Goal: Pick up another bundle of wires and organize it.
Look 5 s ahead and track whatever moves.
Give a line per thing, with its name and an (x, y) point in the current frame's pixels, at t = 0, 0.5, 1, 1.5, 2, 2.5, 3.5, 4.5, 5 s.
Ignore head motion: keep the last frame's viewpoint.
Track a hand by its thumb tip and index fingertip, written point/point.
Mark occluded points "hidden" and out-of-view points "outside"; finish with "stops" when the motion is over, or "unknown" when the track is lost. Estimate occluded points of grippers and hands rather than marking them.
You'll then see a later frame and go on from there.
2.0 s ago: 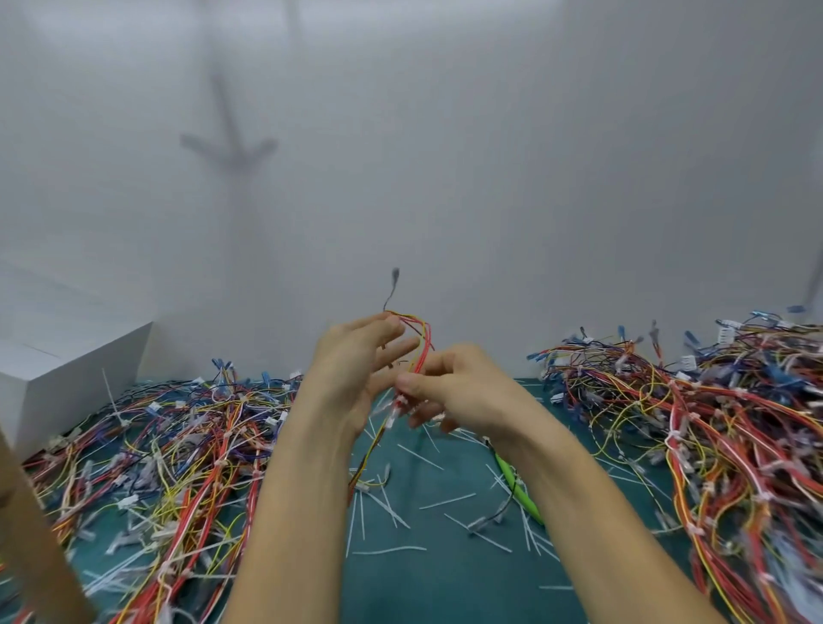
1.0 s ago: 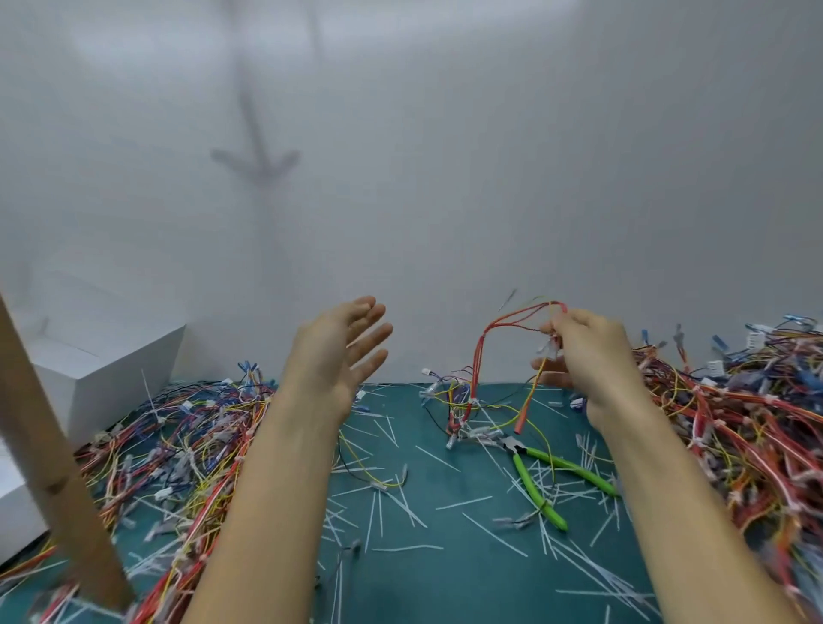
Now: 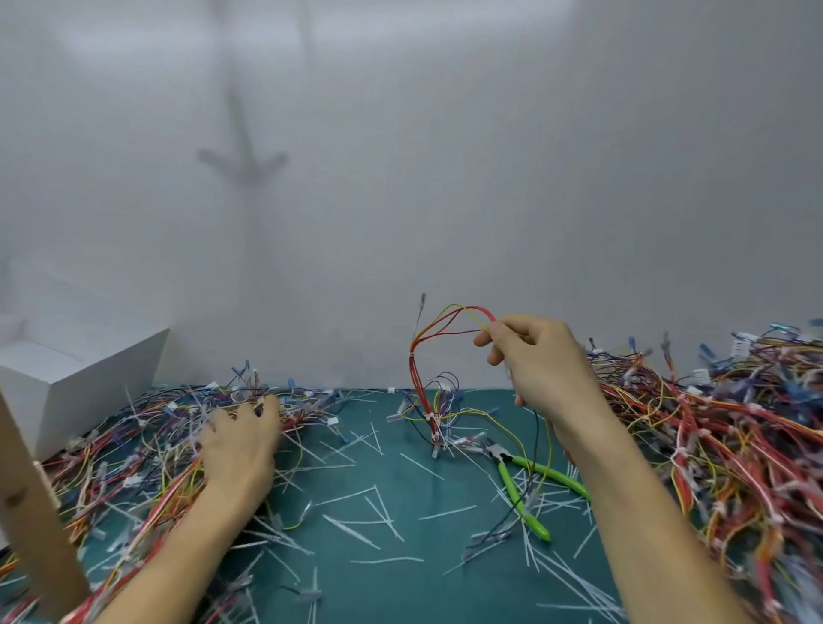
multicolored wire bundle with connectors: (422, 345) (424, 341) (435, 341) (470, 366) (456, 338) (498, 340) (405, 333) (488, 315) (494, 320)
left hand: (249, 441)/(262, 393) (262, 453)/(262, 415) (411, 353)/(451, 403) (431, 367)/(440, 369) (459, 341)/(489, 322) (434, 323)/(445, 331) (408, 317)/(401, 279) (481, 323)/(497, 273) (419, 315)/(429, 293)
right hand: (496, 318)/(476, 342) (497, 317)/(477, 339) (479, 306)/(463, 324) (488, 368)/(504, 381) (492, 290)/(467, 332) (474, 326)/(453, 320) (449, 399)/(454, 382) (491, 277)/(492, 275) (520, 272)/(520, 266)

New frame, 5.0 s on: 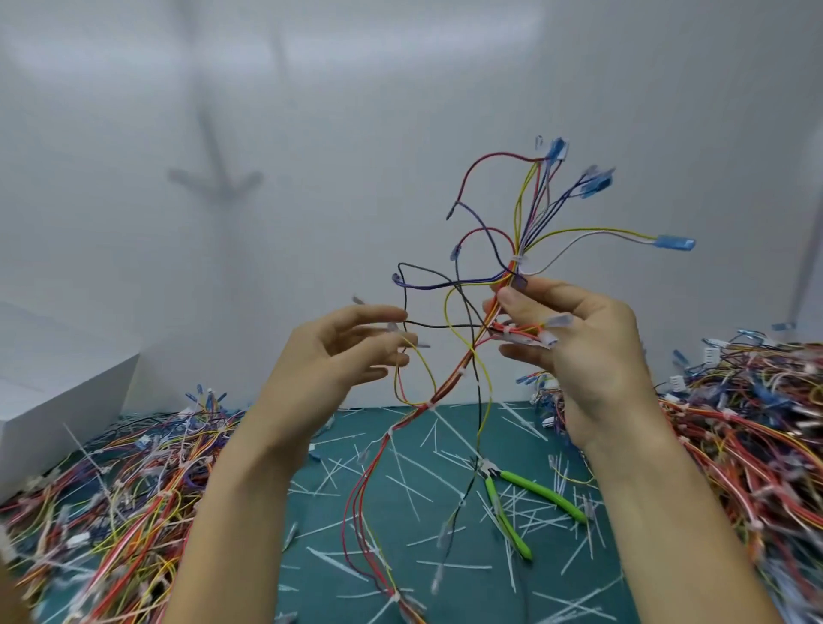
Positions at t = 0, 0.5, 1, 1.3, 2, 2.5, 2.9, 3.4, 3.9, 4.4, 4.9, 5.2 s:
multicolored wire bundle with connectors: (476, 341) (470, 348) (481, 339) (483, 335) (484, 331) (483, 324) (481, 297) (482, 309) (492, 312) (484, 315) stops
left hand: (400, 337)/(409, 315) (437, 414)/(432, 325) (405, 384)/(390, 290) (409, 411)/(412, 371) (404, 441)/(413, 423) (384, 399)/(386, 394) (358, 336)/(367, 328) (377, 387)/(383, 366) (345, 432)/(342, 424) (327, 455)/(325, 443) (352, 457)/(352, 434) (361, 446)/(354, 443)
right hand: (499, 292)/(499, 287) (491, 299)/(485, 296) (512, 288)/(505, 281) (521, 285)/(516, 278) (524, 283)/(516, 276) (529, 282)/(523, 276) (530, 288)/(524, 285) (541, 282)/(537, 278) (555, 280)/(558, 277) (544, 281)/(545, 277) stops

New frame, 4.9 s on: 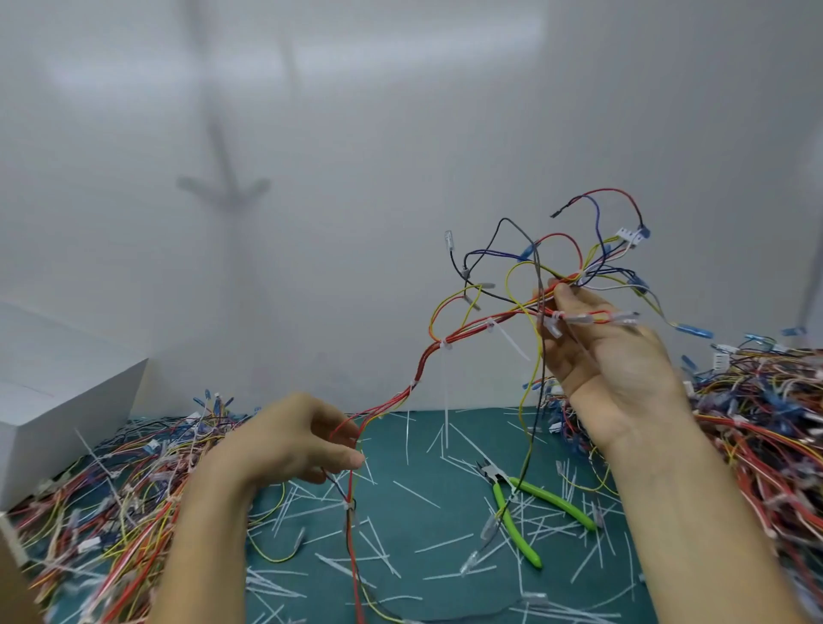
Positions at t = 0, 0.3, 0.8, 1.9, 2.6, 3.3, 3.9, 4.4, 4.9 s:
multicolored wire bundle with connectors: (489, 322) (489, 322) (488, 296) (457, 359) (430, 361) (402, 356) (413, 349) stops
left hand: (361, 463)/(360, 440) (370, 452)/(362, 449) (358, 378)/(354, 381) (395, 313)/(417, 300) (439, 324)/(444, 314) (396, 299)/(389, 299) (401, 296)/(417, 282) (405, 305)/(408, 298) (395, 304)/(405, 293)
right hand: (551, 288)/(549, 283) (550, 288)/(551, 283) (557, 285)/(556, 285) (465, 329)/(457, 321) (437, 329)/(420, 328) (417, 340)/(417, 341) (448, 326)/(427, 332) (444, 337)/(430, 337) (443, 324)/(430, 360)

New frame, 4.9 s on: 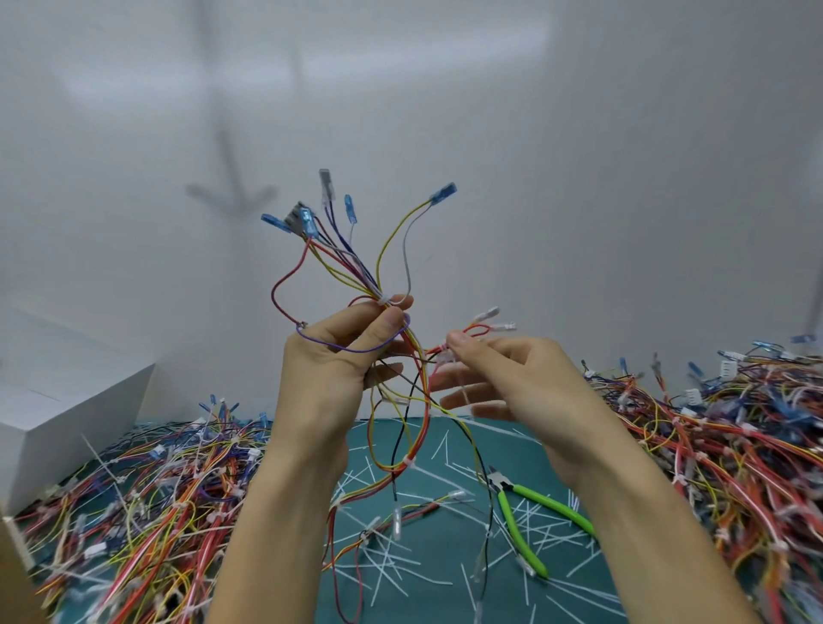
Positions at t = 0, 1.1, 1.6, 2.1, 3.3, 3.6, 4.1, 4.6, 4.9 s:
multicolored wire bundle with connectors: (417, 358) (423, 352) (467, 349) (488, 344) (489, 330) stops
left hand: (401, 312)/(411, 301) (396, 310)/(402, 293) (388, 341)/(397, 302) (434, 446)/(433, 447) (376, 366)/(381, 369) (375, 337)/(382, 339) (378, 329)/(387, 330) (381, 328)/(392, 331) (383, 330)/(395, 334)
right hand: (449, 332)/(435, 367) (425, 381)/(429, 378) (471, 345)/(466, 347) (499, 319)/(487, 320) (524, 307)/(514, 302) (528, 301)/(517, 299) stops

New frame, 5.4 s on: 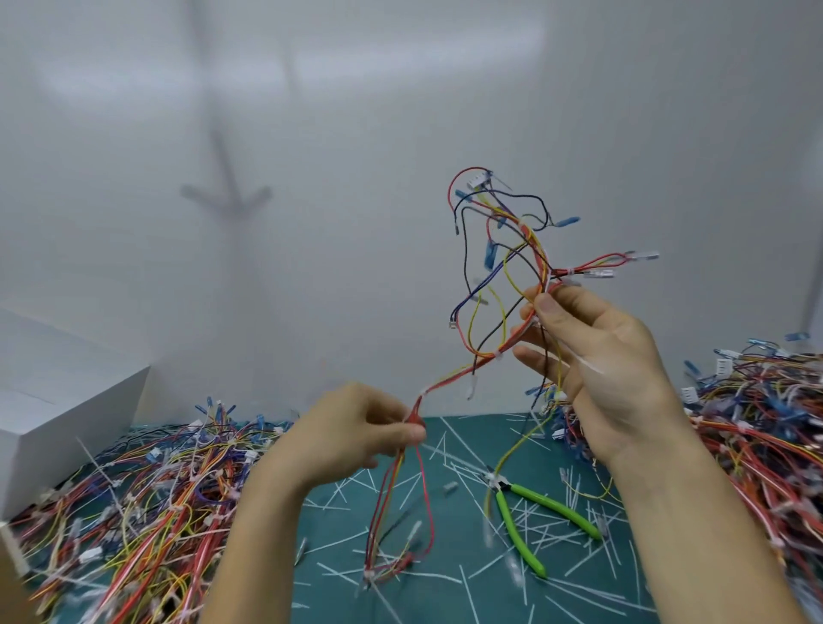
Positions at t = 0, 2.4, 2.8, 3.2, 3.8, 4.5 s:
multicolored wire bundle with connectors: (508, 337) (420, 357) (492, 353) (523, 339) (516, 325) (445, 334)
left hand: (421, 431)/(422, 431) (394, 320)/(410, 294) (437, 422)/(430, 346) (435, 459)/(418, 469) (348, 372)/(362, 372) (386, 309)/(403, 299)
right hand: (535, 296)/(526, 290) (428, 370)/(425, 374) (507, 320)/(501, 325) (562, 299)/(553, 299) (571, 295)/(559, 297) (458, 336)/(451, 333)

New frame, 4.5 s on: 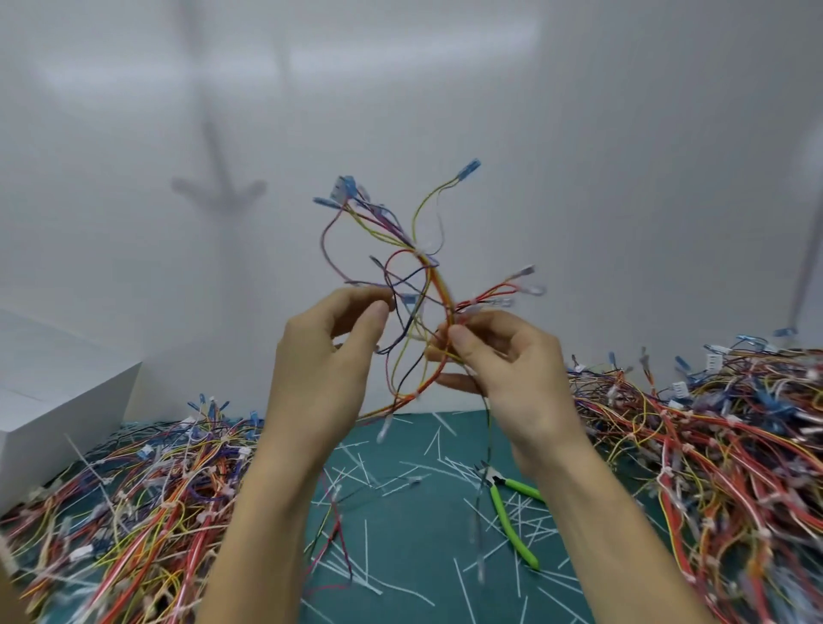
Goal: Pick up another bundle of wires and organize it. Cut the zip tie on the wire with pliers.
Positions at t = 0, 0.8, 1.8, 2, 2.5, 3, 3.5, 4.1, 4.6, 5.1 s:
multicolored wire bundle with connectors: (440, 328) (405, 365) (384, 372) (385, 372) (384, 369) (394, 369) (401, 371) (401, 372) (390, 372) (369, 378)
green-handled cutting pliers: (516, 503) (516, 503) (507, 513) (517, 491) (486, 329) (445, 382) (452, 383) (453, 384) (454, 379) (464, 379)
left hand: (381, 303)/(398, 293) (402, 321)/(403, 302) (378, 318)/(387, 308) (381, 317)/(389, 307) (387, 321)/(387, 309) (390, 321)/(392, 306) (394, 325)/(398, 308) (397, 323)/(399, 308) (374, 321)/(377, 312) (354, 321)/(358, 313)
right hand: (453, 331)/(446, 327) (410, 381)/(411, 395) (482, 499)/(514, 492) (482, 454)/(509, 455) (494, 301)/(472, 323) (446, 352)/(434, 390) (448, 351)/(440, 391) (448, 352)/(443, 393) (448, 345)/(440, 387) (446, 382)/(450, 380)

